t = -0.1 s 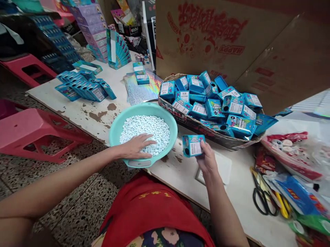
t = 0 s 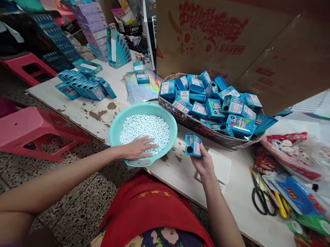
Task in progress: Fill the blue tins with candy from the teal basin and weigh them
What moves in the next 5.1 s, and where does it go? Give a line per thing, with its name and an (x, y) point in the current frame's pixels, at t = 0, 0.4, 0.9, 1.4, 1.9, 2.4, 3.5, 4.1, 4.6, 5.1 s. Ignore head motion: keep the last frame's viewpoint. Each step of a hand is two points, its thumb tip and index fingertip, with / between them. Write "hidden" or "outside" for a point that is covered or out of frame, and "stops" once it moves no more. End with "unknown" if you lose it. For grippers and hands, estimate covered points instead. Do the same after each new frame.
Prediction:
blue candy tin: (193, 145) (185, 158) (179, 156) (166, 132) (151, 133) (153, 133) (165, 122) (156, 128) (150, 132) (151, 131)
left hand: (151, 155)/(158, 145) (145, 142)/(149, 130) (161, 144)/(155, 136) (146, 120)/(143, 122) (140, 109)/(139, 113) (146, 108)/(144, 112) (165, 143)/(165, 137) (143, 120)/(141, 124) (140, 108)/(137, 113) (143, 107)/(141, 114)
right hand: (200, 142)/(197, 143) (187, 159)/(194, 153) (178, 158)/(182, 150) (161, 133)/(167, 125) (147, 135)/(150, 129) (148, 135)/(152, 129) (162, 125)/(167, 116) (153, 131)/(156, 124) (146, 135)/(149, 127) (147, 134)/(150, 126)

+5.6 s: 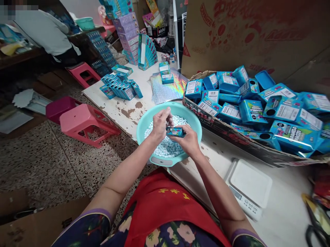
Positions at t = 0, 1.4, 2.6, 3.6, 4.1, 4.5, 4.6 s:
blue candy tin: (175, 133) (180, 136) (261, 175) (267, 184) (263, 180) (180, 129) (145, 104)
left hand: (170, 106)/(170, 117) (167, 108)/(166, 116) (167, 137)/(165, 130) (169, 141)/(166, 134) (172, 138)/(171, 128) (184, 134)/(185, 120) (150, 106)/(143, 96)
right hand: (171, 135)/(174, 128) (178, 140)/(182, 131) (257, 176)/(272, 172) outside/(316, 211) (259, 181)/(269, 181) (201, 137)/(207, 127) (232, 119)/(244, 108)

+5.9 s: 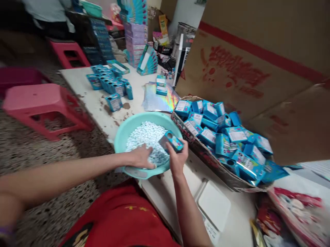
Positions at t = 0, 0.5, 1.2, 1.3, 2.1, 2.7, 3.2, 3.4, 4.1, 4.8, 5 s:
blue candy tin: (172, 143) (166, 141) (156, 143) (156, 144) (157, 144) (162, 145) (170, 136) (170, 137) (155, 148) (156, 145) (155, 145)
left hand: (153, 166)/(150, 151) (155, 133)/(152, 131) (155, 122)/(151, 121) (158, 124)/(154, 121) (161, 124)/(157, 124) (157, 126)/(155, 127) unknown
right hand: (167, 143)/(175, 140) (162, 141)/(168, 136) (150, 145)/(154, 139) (150, 145)/(154, 139) (152, 145)/(157, 138) (157, 148)/(162, 140) (165, 137)/(172, 131) (166, 138)/(172, 132) (147, 149)/(153, 142) (148, 147)/(153, 140) (148, 147)/(153, 139)

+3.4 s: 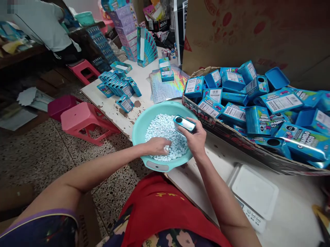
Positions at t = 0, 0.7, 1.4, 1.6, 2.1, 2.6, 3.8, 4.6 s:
blue candy tin: (184, 125) (172, 139) (171, 136) (171, 136) (170, 136) (178, 136) (169, 138) (231, 169)
left hand: (167, 151)/(169, 148) (160, 113)/(157, 115) (164, 114)/(162, 118) (163, 113)/(162, 121) (165, 114)/(163, 123) (170, 143)/(167, 138) (158, 112)/(158, 122) (165, 149)/(164, 143)
right hand: (180, 127)/(186, 119) (163, 142)/(168, 134) (163, 140)/(167, 132) (163, 140)/(167, 130) (163, 139)/(167, 131) (174, 140)/(180, 130) (161, 142)/(166, 133) (233, 178)/(244, 167)

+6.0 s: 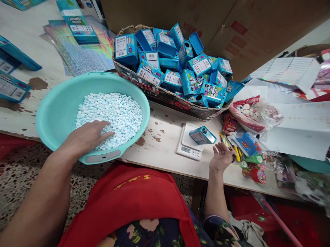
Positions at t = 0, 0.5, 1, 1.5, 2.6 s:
blue candy tin: (203, 136) (173, 118) (132, 115) (182, 123) (199, 134)
left hand: (112, 133)/(109, 126) (102, 101)/(117, 106) (106, 104)/(113, 106) (99, 122)/(93, 113) (104, 131)/(94, 126)
right hand: (232, 150)/(222, 144) (170, 125)/(175, 115) (129, 119)/(125, 107) (179, 127)/(184, 122) (219, 158)/(218, 156)

